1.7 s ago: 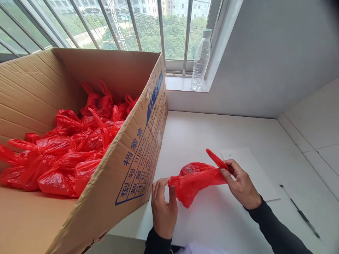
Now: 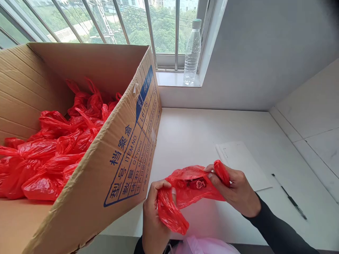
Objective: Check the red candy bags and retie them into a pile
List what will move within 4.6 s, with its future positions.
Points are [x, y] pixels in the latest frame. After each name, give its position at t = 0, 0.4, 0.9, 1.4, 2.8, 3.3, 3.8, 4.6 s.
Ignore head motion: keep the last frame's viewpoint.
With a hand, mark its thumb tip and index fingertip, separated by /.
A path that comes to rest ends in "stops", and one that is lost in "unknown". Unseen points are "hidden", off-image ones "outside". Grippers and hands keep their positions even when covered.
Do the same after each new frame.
red plastic bag of candy: [190, 188] [191, 191] [191, 192] [189, 194] hidden [193, 201] [190, 204] [188, 206]
left hand: [174, 197]/[170, 189] [173, 203]/[171, 190] [175, 205]/[171, 189] [172, 202]/[169, 187] unknown

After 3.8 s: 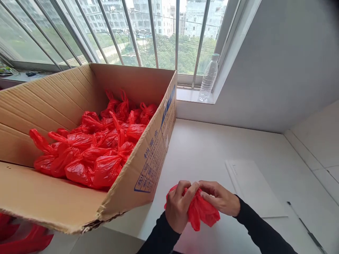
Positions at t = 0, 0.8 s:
left hand: [193, 193]/[199, 184] [200, 206]/[210, 196]
right hand: [199, 191]/[195, 195] [207, 184]/[206, 195]

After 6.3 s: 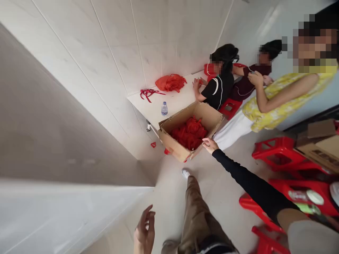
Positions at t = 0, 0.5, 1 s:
bunch of empty red plastic bags: [189, 134] [187, 125] [188, 132]
left hand: [151, 214]/[153, 208] [187, 132]/[178, 129] [192, 137]/[182, 133]

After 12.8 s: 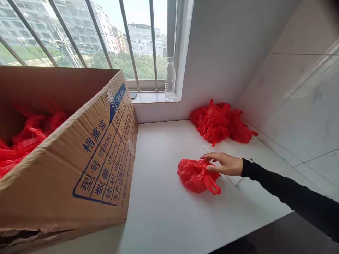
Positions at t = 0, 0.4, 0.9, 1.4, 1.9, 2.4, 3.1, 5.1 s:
red plastic bag of candy: [197, 176] [202, 175] [216, 178] [213, 185] [211, 195] [208, 199] [203, 199] [189, 197]
right hand: [207, 169]/[200, 161] [213, 174]/[209, 171] [235, 171]/[232, 167] [246, 170]/[239, 165] [234, 200]/[228, 207] [218, 199]/[222, 202] [215, 198]/[205, 193] unknown

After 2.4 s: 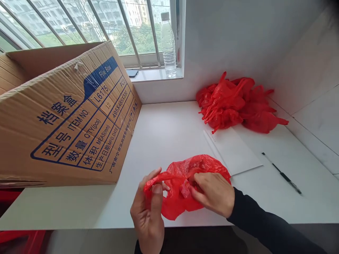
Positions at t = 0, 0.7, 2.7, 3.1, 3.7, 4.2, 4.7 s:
red plastic bag of candy: [188, 183] [186, 182] [177, 177] [177, 177] [187, 186] [189, 190] [194, 190]
left hand: [158, 186]/[159, 175] [156, 187]/[167, 208] unknown
right hand: [192, 187]/[197, 190] [190, 186]/[183, 179] unknown

